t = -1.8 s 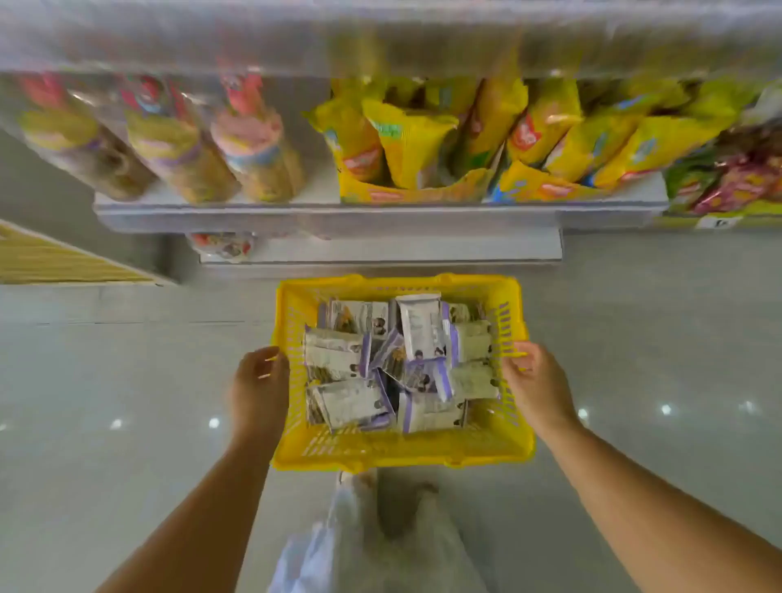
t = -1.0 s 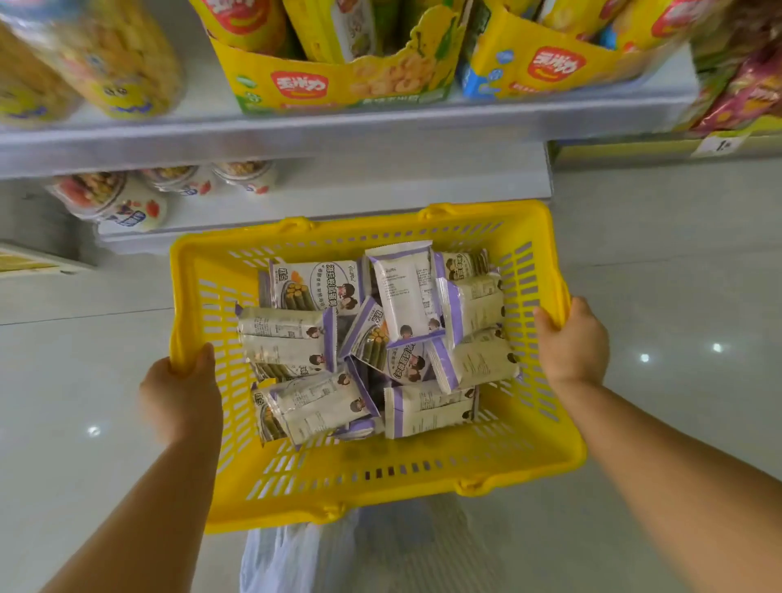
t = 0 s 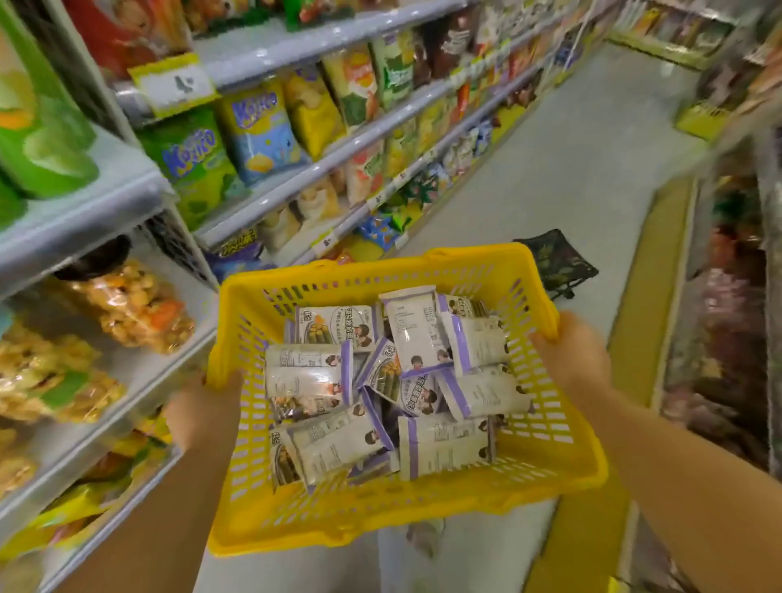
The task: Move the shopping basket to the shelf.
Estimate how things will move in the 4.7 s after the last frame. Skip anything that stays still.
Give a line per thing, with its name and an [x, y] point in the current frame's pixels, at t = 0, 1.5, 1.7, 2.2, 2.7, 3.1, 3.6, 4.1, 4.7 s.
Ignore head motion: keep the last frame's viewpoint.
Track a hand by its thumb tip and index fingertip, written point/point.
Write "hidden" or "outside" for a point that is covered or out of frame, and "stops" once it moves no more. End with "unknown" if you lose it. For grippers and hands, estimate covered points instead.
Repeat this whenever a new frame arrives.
yellow plastic shopping basket: [398, 394] [667, 149] [677, 130] [694, 98] [712, 104] [694, 118] [627, 181] [611, 215] [610, 211]
white and purple snack packet: [337, 441] [662, 109] [673, 91] [692, 58] [725, 61] [705, 73] [632, 146] [612, 187] [606, 192]
white and purple snack packet: [308, 374] [626, 117] [638, 101] [665, 70] [685, 81] [672, 93] [614, 158] [599, 194] [600, 194]
white and purple snack packet: [446, 445] [679, 180] [688, 158] [698, 121] [721, 122] [698, 133] [627, 193] [611, 227] [611, 226]
white and purple snack packet: [485, 393] [717, 172] [722, 151] [729, 119] [746, 118] [723, 131] [646, 193] [628, 227] [627, 227]
white and purple snack packet: [403, 381] [660, 159] [668, 141] [686, 109] [703, 112] [687, 124] [624, 183] [609, 217] [610, 217]
left hand: [236, 367]/[218, 387] [585, 102]/[570, 114] [595, 89]/[592, 90] [630, 60]/[630, 55] [650, 71]/[641, 76] [642, 87]/[630, 91] [592, 153]/[587, 156] [579, 188]/[575, 191] [590, 197]/[593, 189]
right hand: [537, 332]/[549, 335] [768, 166]/[780, 177] [770, 149]/[781, 157] [772, 123]/[779, 132] [776, 120]/outside [753, 137]/[759, 144] [669, 204]/[675, 209] [652, 235]/[655, 239] [647, 227]/[655, 224]

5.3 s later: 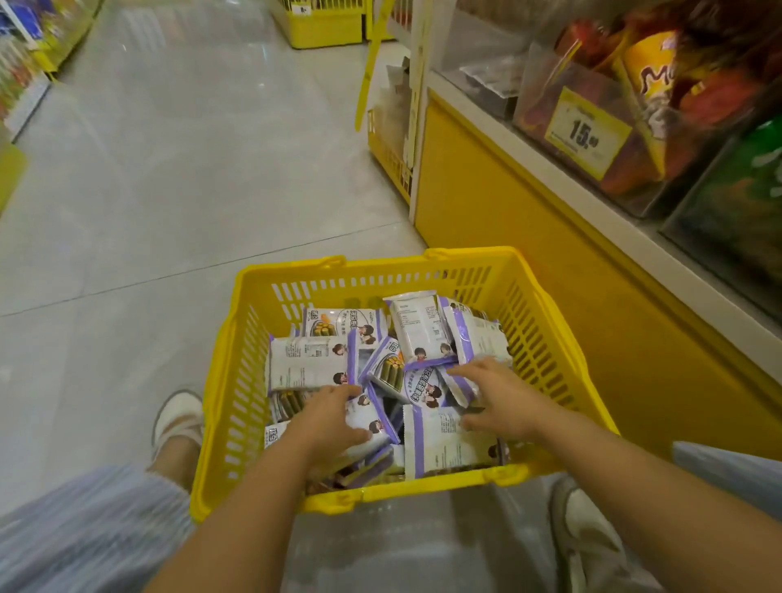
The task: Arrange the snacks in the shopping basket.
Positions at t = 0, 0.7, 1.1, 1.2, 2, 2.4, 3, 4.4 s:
white and purple snack packet: [354, 430] [342, 444] [344, 327] [349, 309] [318, 276] [316, 290] stops
white and purple snack packet: [313, 362] [313, 362] [313, 362] [313, 362] [313, 362] [317, 383] [316, 390] [327, 301]
white and purple snack packet: [452, 440] [464, 441] [482, 324] [481, 285] [466, 299] stops
white and purple snack packet: [470, 385] [503, 379] [525, 374] [511, 336] [456, 279] stops
white and purple snack packet: [407, 377] [407, 377] [407, 377] [407, 377] [407, 377] [392, 372] [398, 386] [391, 299]
left hand: [370, 427]/[359, 382] [357, 439]/[357, 416] [353, 332]/[348, 302] [358, 313]/[353, 279] [335, 348]/[353, 333] [340, 397]/[366, 349] [326, 401]/[341, 355] [346, 334]/[347, 300]
right hand: [454, 419]/[445, 363] [464, 424]/[446, 396] [492, 349]/[469, 314] [491, 312]/[474, 280] [453, 322]/[442, 302] [408, 409]/[377, 363] [425, 413]/[380, 382] [408, 316]/[414, 288]

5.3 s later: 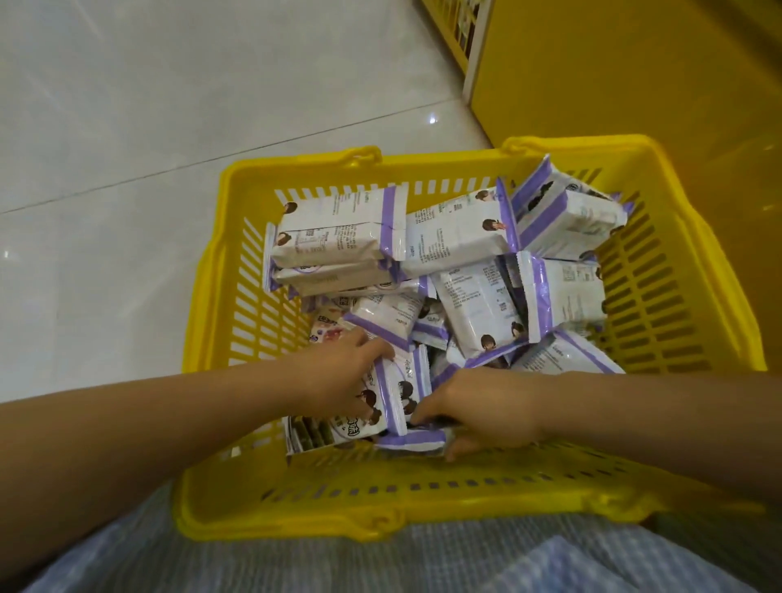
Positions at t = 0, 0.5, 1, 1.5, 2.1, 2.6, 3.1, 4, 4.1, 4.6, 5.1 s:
white and purple snack packet: [345, 413] [341, 408] [394, 340] [340, 216] hidden hidden hidden hidden hidden hidden hidden
white and purple snack packet: [412, 381] [406, 380] [451, 313] [366, 170] [345, 184] [331, 196] stops
white and purple snack packet: [418, 439] [434, 419] [520, 169] [451, 233] [442, 252] stops
white and purple snack packet: hidden hidden [338, 378] [338, 378] [338, 378] [321, 403] [318, 424] [464, 196] stops
bunch of small pink snack packets: hidden hidden [402, 406] [402, 406] [402, 406] [402, 406] [402, 406] [402, 406] [392, 408] [384, 410] [383, 412]
left hand: [377, 410]/[400, 346] [362, 411]/[372, 360] [397, 359]/[406, 318] [343, 226]/[345, 150] [367, 270]/[359, 187] [313, 282]/[314, 199] [312, 274]/[308, 194] stops
right hand: [441, 452]/[403, 413] [450, 421]/[416, 405] [541, 158]/[578, 131] [484, 269]/[479, 211] [478, 311]/[448, 278] [363, 388]/[323, 373] [374, 423]/[315, 373] [406, 345]/[391, 336] [377, 419]/[360, 392] [369, 425]/[364, 369] [363, 436]/[351, 370]

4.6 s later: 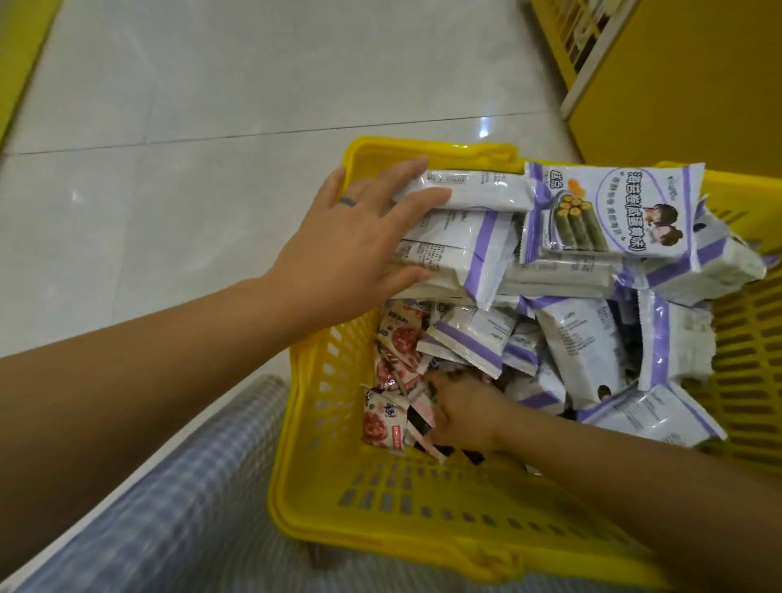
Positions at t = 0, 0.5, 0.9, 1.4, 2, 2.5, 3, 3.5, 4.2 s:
bunch of small pink snack packets: [425, 418] [428, 421] [520, 396] [689, 425] [667, 420] stops
bunch of small pink snack packets: [386, 397] [386, 397] [386, 397] [386, 397] [386, 397] [393, 408] [389, 412] [392, 414] [386, 423]
left hand: [429, 266]/[434, 185] [429, 271]/[436, 188] [434, 277]/[460, 204] [457, 272]/[442, 219] [411, 262]/[425, 220] [410, 262]/[422, 224] [413, 259]/[428, 224] stops
right hand: [424, 434]/[423, 374] [421, 445]/[413, 372] [530, 433]/[514, 351] [673, 406]/[677, 339] [437, 462]/[441, 453] [402, 414]/[380, 375] [394, 441]/[364, 353] [404, 444]/[374, 337] [394, 453]/[377, 384]

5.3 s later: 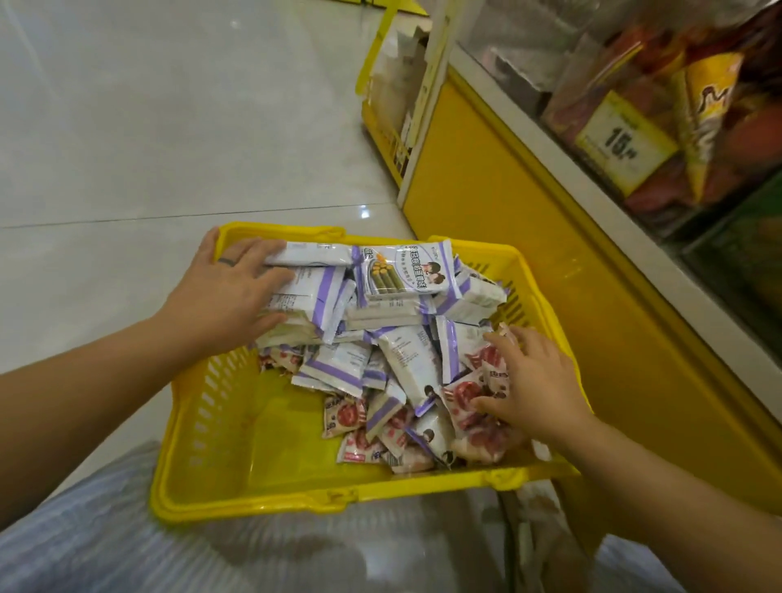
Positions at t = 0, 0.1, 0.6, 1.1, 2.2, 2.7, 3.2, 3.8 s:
bunch of small pink snack packets: [479, 391] [466, 405] [448, 386] stops
bunch of small pink snack packets: [352, 428] [352, 428] [352, 428] [352, 428] [328, 452] [326, 459] [325, 432] [469, 341]
left hand: [274, 324]/[275, 279] [275, 324]/[277, 279] [278, 322]/[279, 281] [281, 318]/[282, 280] [289, 314]/[290, 276] [287, 313]/[287, 276] [284, 316]/[284, 280] [281, 321]/[279, 282]
right hand: [464, 398]/[481, 325] [447, 413]/[442, 347] [432, 367]/[424, 340] [347, 386]/[335, 370] [334, 464]/[305, 417] [332, 469]/[303, 441] [321, 451]/[298, 416] [488, 347]/[497, 325]

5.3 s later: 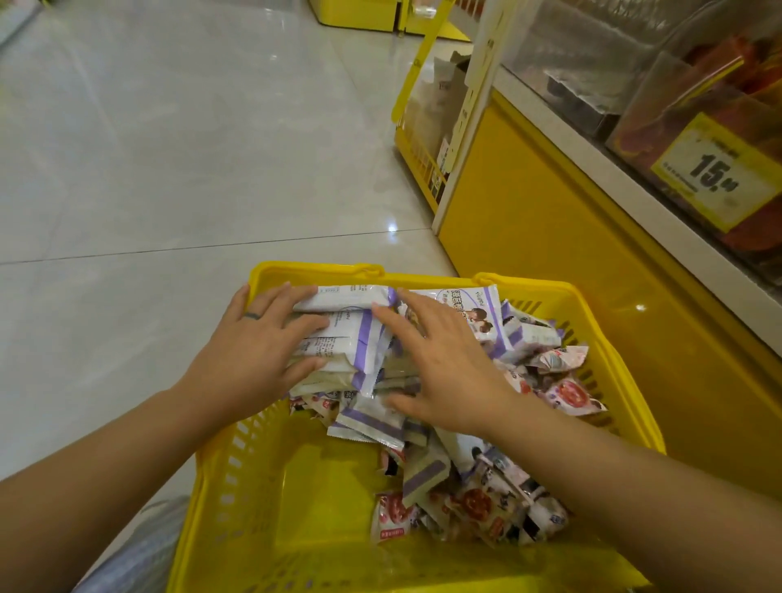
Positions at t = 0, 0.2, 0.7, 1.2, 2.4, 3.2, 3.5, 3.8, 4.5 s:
white and purple snack packet: [340, 342] [340, 342] [318, 323] [326, 368] [330, 526] [322, 523] [318, 542] stops
white and purple snack packet: [345, 298] [342, 297] [326, 279] [334, 338] [331, 501] [323, 495] [319, 515] stops
left hand: [325, 359]/[314, 333] [324, 359]/[317, 331] [312, 366]/[318, 294] [305, 400]/[319, 340] [319, 480]/[328, 466] [295, 467]/[314, 438] [277, 490]/[299, 463] [283, 471]/[299, 465] [310, 494]/[323, 468]
right hand: [378, 396]/[374, 301] [351, 396]/[332, 324] [357, 335]/[340, 296] [364, 369]/[346, 313] [365, 531]/[354, 481] [359, 530]/[328, 471] [360, 519]/[335, 459] [357, 504]/[330, 461] [322, 402]/[322, 328]

